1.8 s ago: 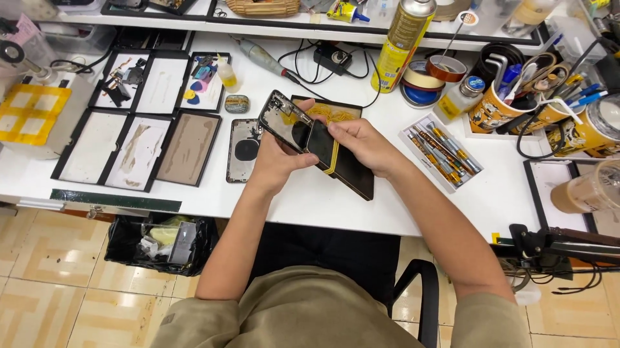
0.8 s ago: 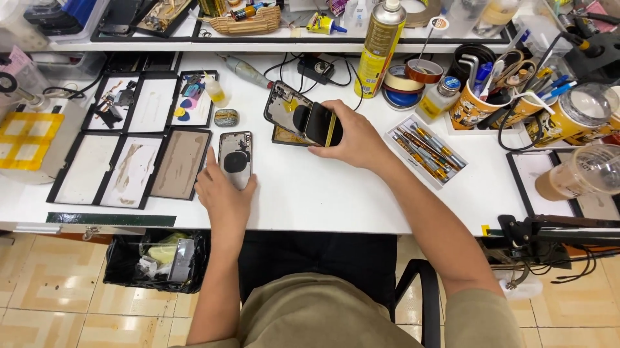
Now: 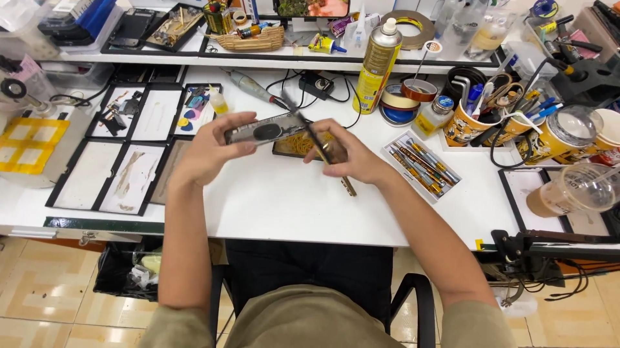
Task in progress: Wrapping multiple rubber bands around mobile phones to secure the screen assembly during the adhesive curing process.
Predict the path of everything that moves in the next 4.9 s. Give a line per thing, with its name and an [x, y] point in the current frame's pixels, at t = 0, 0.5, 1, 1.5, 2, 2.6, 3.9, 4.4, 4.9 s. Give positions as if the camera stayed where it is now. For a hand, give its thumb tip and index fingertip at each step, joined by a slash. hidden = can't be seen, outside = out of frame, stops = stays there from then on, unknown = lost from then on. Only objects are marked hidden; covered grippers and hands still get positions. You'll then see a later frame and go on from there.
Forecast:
bundle of banded black and gold phones: [320, 145] [347, 118] [330, 121] [329, 127] [309, 145] [307, 150] [302, 158] [301, 156] [305, 149]
rose gold iPhone back housing: [264, 130] [292, 100] [254, 96] [265, 95] [261, 108] [258, 109] [257, 113] [256, 111] [257, 103]
left hand: [256, 151]/[253, 113] [282, 106]/[277, 63] [244, 77]/[248, 85] [268, 85]/[245, 55] [252, 84]/[245, 64] [258, 88]/[244, 66] [249, 89]/[237, 67] [257, 89]/[241, 68] [271, 100]/[262, 71]
right hand: [323, 175]/[312, 137] [345, 142]/[327, 110] [316, 139]/[338, 103] [317, 149]/[339, 109] [296, 165]/[314, 126] [294, 169]/[311, 129] [291, 172]/[284, 128] [290, 169]/[286, 128] [287, 167]/[313, 107]

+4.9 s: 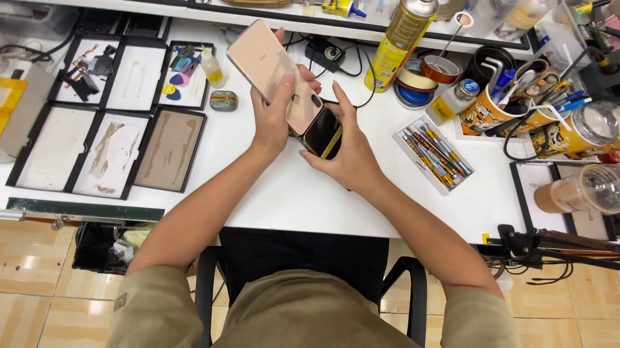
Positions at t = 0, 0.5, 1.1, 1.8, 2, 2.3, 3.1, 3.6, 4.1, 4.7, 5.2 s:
bundle of banded black and gold phones: [324, 134] [330, 136] [337, 135] [367, 138] [369, 129] [371, 125] [353, 148] [358, 144] [365, 145] [378, 125] [383, 115]
rose gold iPhone back housing: [275, 77] [291, 87] [293, 92] [356, 48] [346, 52] [342, 52] [305, 92] [318, 82] [338, 70] [367, 24] [404, 20]
yellow rubber band: hidden hidden hidden hidden hidden [316, 105] [283, 45] [286, 43] [345, 107] [362, 95] [357, 91]
left hand: [290, 74]/[279, 34] [315, 83]/[320, 74] [316, 84]/[322, 78] [310, 93]/[304, 86] [312, 119]/[311, 111] [312, 105]/[313, 101] [277, 43]/[278, 43] [277, 44]/[280, 46] [345, 122]/[344, 124] [331, 103]/[324, 121] [330, 106]/[314, 130]
right hand: [301, 154]/[337, 84] [296, 151]/[331, 97] [305, 149]/[329, 105] [352, 99]/[361, 88] [347, 109]/[370, 84] [345, 113]/[372, 82] [326, 138]/[329, 118] [331, 126]/[343, 113] [350, 110]/[362, 103] [389, 90]/[347, 91] [394, 82]/[378, 77]

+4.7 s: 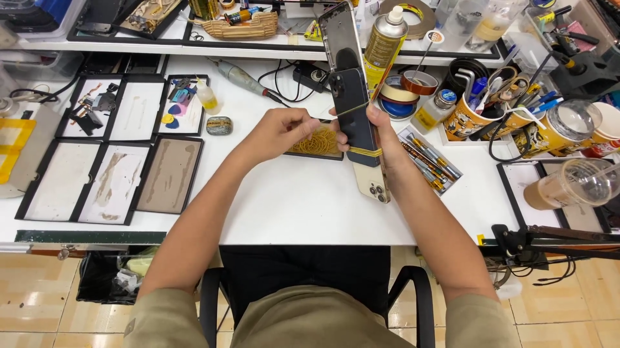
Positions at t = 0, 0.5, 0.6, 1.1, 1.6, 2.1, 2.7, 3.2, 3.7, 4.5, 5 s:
bundle of banded black and gold phones: [361, 138] [365, 129] [372, 126] [364, 121] [364, 127] [345, 146] [344, 141] [341, 139] [343, 144] [345, 146] [367, 129]
rose gold iPhone back housing: [342, 50] [374, 44] [393, 44] [376, 57] [328, 90] [319, 81] [310, 98] [306, 101] [308, 102] [309, 108] [373, 57]
yellow rubber band: [344, 112] [336, 109] [332, 110] [320, 121] [309, 127] [320, 129] [315, 140] [311, 141] [312, 144] [312, 147] [324, 119]
left hand: [316, 122]/[311, 138] [313, 124]/[301, 147] [291, 92]/[283, 125] [294, 104]/[304, 70] [299, 109]/[303, 81] [325, 126]/[321, 94] [342, 140]/[330, 114] [335, 140]/[327, 111] [343, 144]/[329, 128] [344, 148]/[334, 126] [276, 102]/[313, 84]
right hand: [368, 106]/[331, 110] [371, 98]/[358, 96] [383, 94]/[368, 88] [347, 136]/[373, 87] [335, 138]/[360, 91] [326, 140]/[338, 104] [318, 150]/[332, 107] [313, 151]/[326, 112] [317, 156]/[328, 112] [318, 158]/[329, 115] [361, 117]/[363, 89]

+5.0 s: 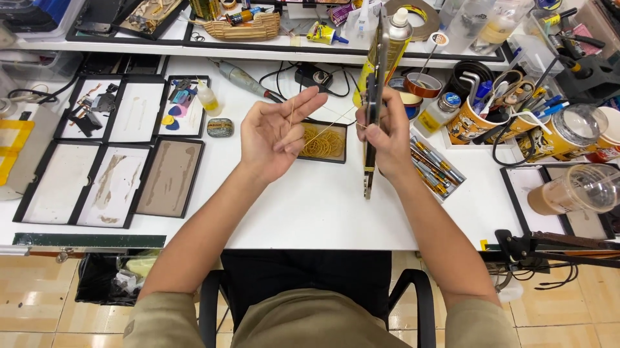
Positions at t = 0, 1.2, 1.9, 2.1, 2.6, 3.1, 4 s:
bundle of banded black and gold phones: [371, 135] [365, 149] [355, 158] [351, 160] [347, 155] [347, 150] [350, 139]
rose gold iPhone back housing: [378, 63] [323, 112] [321, 103] [309, 117] [298, 109] [297, 112] [305, 101]
yellow rubber band: [327, 126] [319, 138] [320, 138] [321, 137] [322, 137] [323, 133] [330, 125]
left hand: [278, 108]/[316, 89] [313, 145]/[317, 139] [316, 132]/[276, 113] [336, 161]/[331, 107] [317, 138]/[306, 93] [328, 154]/[314, 93] [329, 140]/[301, 98]
right hand: [365, 124]/[367, 94] [331, 155]/[345, 118] [323, 151]/[358, 110] [321, 167]/[346, 113] [321, 164]/[331, 126] [321, 165]/[332, 125] [320, 153]/[346, 110]

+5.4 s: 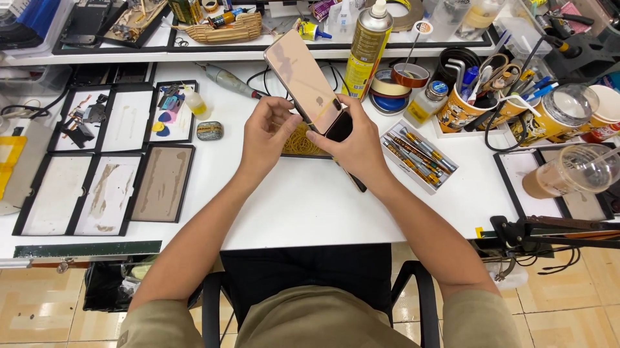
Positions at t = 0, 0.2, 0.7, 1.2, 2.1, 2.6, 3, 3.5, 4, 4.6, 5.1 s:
bundle of banded black and gold phones: [339, 137] [339, 143] [335, 163] [334, 156] [336, 163] [332, 166] [335, 168] [333, 168] [339, 173] [341, 162] [355, 146]
rose gold iPhone back housing: [303, 82] [305, 83] [296, 98] [304, 80] [300, 85] [288, 104] [289, 99] [285, 102] [280, 126] [310, 93] [336, 67]
yellow rubber band: [323, 112] [322, 117] [313, 124] [316, 122] [315, 132] [309, 140] [314, 144] [310, 146] hidden hidden hidden
yellow rubber band: hidden hidden hidden hidden [294, 119] [279, 103] [274, 109] [269, 117] [263, 125] [318, 129] [320, 120]
left hand: [298, 113]/[290, 105] [302, 118]/[301, 106] [303, 123]/[297, 111] [298, 155]/[297, 147] [290, 119]/[288, 117] [270, 101]/[271, 93] [282, 110]/[279, 100] [290, 112]/[286, 101] [253, 88]/[241, 74] [313, 140]/[312, 140] [309, 148]/[301, 158]
right hand: [309, 134]/[338, 94] [308, 136]/[335, 99] [305, 145]/[318, 110] [327, 112]/[298, 126] [323, 125]/[301, 129] [310, 140]/[297, 129] [327, 136]/[295, 133] [322, 139]/[293, 136] [310, 157]/[294, 134] [318, 127]/[322, 107] [342, 97]/[340, 97]

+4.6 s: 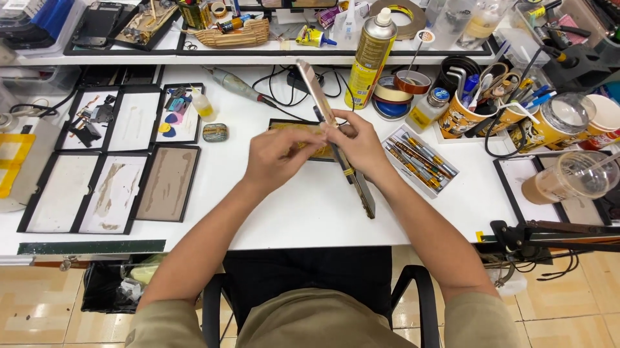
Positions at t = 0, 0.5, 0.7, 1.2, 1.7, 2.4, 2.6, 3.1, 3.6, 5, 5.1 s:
bundle of banded black and gold phones: [346, 164] [360, 149] [357, 145] [367, 167] [368, 166] [344, 176] [347, 173] [342, 171] [347, 153] [353, 166] [354, 165]
rose gold iPhone back housing: [317, 97] [343, 72] [341, 72] [351, 127] [310, 144] [303, 112] [315, 100] [309, 94] [324, 75] [324, 91] [325, 92]
yellow rubber band: hidden hidden [345, 112] [364, 168] [339, 155] hidden hidden hidden [332, 119] [339, 122] [339, 122]
yellow rubber band: [325, 131] [327, 123] [330, 124] [311, 138] [312, 129] [325, 133] [333, 128] [320, 128] [330, 112] [336, 126] [336, 126]
left hand: [320, 142]/[320, 142] [316, 150]/[308, 159] [318, 147]/[310, 159] [273, 94]/[291, 123] [281, 119]/[288, 116] [320, 139]/[318, 139] [326, 141]/[325, 133] [319, 136]/[307, 121] [310, 121]/[307, 114] [327, 146]/[319, 120] [326, 145]/[321, 125]
right hand: [324, 130]/[327, 111] [348, 101]/[346, 102] [354, 98]/[336, 111] [401, 172]/[327, 140] [338, 173]/[322, 133] [315, 153]/[330, 117] [321, 143]/[339, 110] [319, 132]/[323, 117] [352, 107]/[314, 119] [322, 132]/[352, 109] [323, 133]/[354, 110]

